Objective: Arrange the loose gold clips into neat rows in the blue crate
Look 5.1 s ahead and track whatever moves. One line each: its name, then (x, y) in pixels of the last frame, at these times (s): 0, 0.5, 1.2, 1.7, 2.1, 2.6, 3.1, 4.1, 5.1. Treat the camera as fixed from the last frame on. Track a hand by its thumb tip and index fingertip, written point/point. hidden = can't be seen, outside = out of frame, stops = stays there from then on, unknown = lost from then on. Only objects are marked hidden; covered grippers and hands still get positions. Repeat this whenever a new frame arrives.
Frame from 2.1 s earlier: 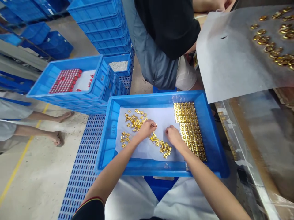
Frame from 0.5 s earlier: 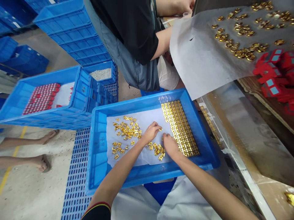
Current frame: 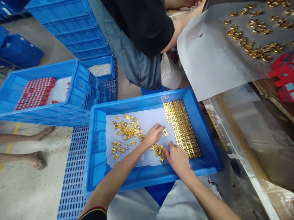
small gold clip: (165, 132) (169, 128) hidden hidden hidden hidden hidden hidden hidden
small gold clip: hidden hidden hidden (149, 140) (152, 133) (154, 129) stops
left hand: (162, 133)/(167, 129) (169, 131)/(171, 125) (164, 131)/(166, 125) (146, 140)/(149, 139) (149, 132)/(151, 133) (147, 129)/(149, 131) (161, 136)/(161, 137) (164, 137)/(166, 135) (173, 138)/(173, 132)
right hand: (167, 147)/(169, 146) (173, 161)/(171, 161) (173, 161)/(171, 162) (158, 144)/(154, 144) (159, 144)/(157, 144) (162, 144)/(160, 143) (173, 144)/(170, 144) unknown

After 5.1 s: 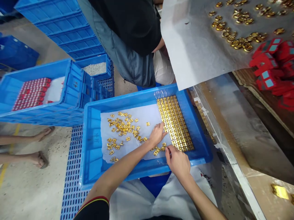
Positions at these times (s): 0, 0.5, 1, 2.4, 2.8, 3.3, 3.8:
small gold clip: (148, 123) (152, 125) (163, 136) hidden hidden hidden hidden
left hand: (165, 133)/(165, 127) (150, 129)/(153, 128) (164, 138)/(163, 136) (166, 140)/(167, 142) (166, 142)/(168, 141) (167, 141)/(167, 141) (163, 152)/(164, 147)
right hand: (167, 149)/(167, 151) (167, 149)/(167, 152) (168, 149)/(167, 152) (169, 150)/(168, 152) (170, 150)/(168, 153) (169, 150)/(168, 153) (180, 154)/(175, 154)

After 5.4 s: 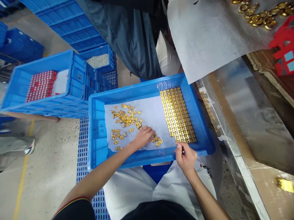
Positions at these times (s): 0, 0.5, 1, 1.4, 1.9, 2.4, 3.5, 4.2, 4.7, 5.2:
left hand: (152, 137)/(153, 134) (151, 135)/(152, 133) (165, 141)/(167, 142) (163, 132)/(164, 130) (166, 142)/(167, 140) (168, 139)/(169, 139) (154, 148)/(153, 129) (150, 140)/(153, 131) (152, 140)/(155, 137) (151, 140)/(154, 133)
right hand: (179, 144)/(175, 145) (179, 145)/(175, 145) (179, 146)/(175, 146) (179, 146)/(175, 145) (179, 146)/(174, 145) (180, 146)/(175, 145) (177, 151)/(172, 147) unknown

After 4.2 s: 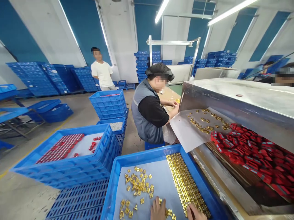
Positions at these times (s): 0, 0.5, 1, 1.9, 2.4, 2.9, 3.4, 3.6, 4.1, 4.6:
small gold clip: hidden hidden hidden hidden (172, 204) (190, 204) (197, 205) (198, 204) stops
left hand: (163, 215)/(164, 201) (166, 215)/(168, 211) (165, 214)/(167, 204) (144, 219)/(147, 218) (165, 218)/(166, 218) (183, 219)/outside (174, 213)/(177, 212) (178, 217)/(181, 217) (183, 216)/(183, 215) (184, 215)/(187, 213)

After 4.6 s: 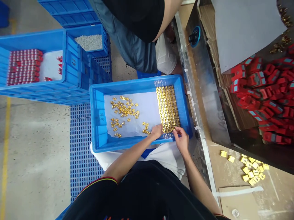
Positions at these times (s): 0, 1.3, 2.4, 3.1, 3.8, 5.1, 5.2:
left hand: (160, 131)/(162, 131) (151, 89)/(150, 89) (153, 95)/(156, 93) (154, 95)/(156, 93) (138, 108)/(139, 105) (145, 100)/(146, 97) (144, 100)/(145, 97)
right hand: (174, 130)/(174, 129) (169, 129)/(167, 128) (170, 129)/(168, 128) (170, 128)/(169, 127) (165, 127)/(164, 126) (147, 114)/(145, 113) (146, 115)/(145, 113)

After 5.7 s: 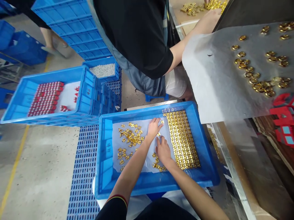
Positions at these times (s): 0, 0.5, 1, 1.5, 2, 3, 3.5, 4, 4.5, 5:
small gold clip: (159, 134) (159, 134) (159, 134) (165, 121) hidden hidden hidden hidden hidden hidden
small gold clip: hidden hidden hidden hidden hidden (161, 149) (161, 138) (166, 128) (166, 127) hidden
left hand: (162, 124)/(161, 121) (164, 119)/(165, 118) (158, 134)/(158, 132) (164, 123)/(165, 121) (158, 131)/(158, 126) (160, 134)/(161, 133) (162, 136)/(163, 137) (163, 131)/(165, 128) (166, 130)/(166, 129) (161, 146)/(162, 144)
right hand: (158, 146)/(156, 137) (157, 145)/(156, 135) (160, 147)/(159, 141) (162, 162)/(160, 157) (164, 152)/(163, 149) (162, 148)/(159, 147) (162, 142)/(162, 143) (155, 160)/(152, 154) (159, 157)/(155, 158) (162, 145)/(162, 146)

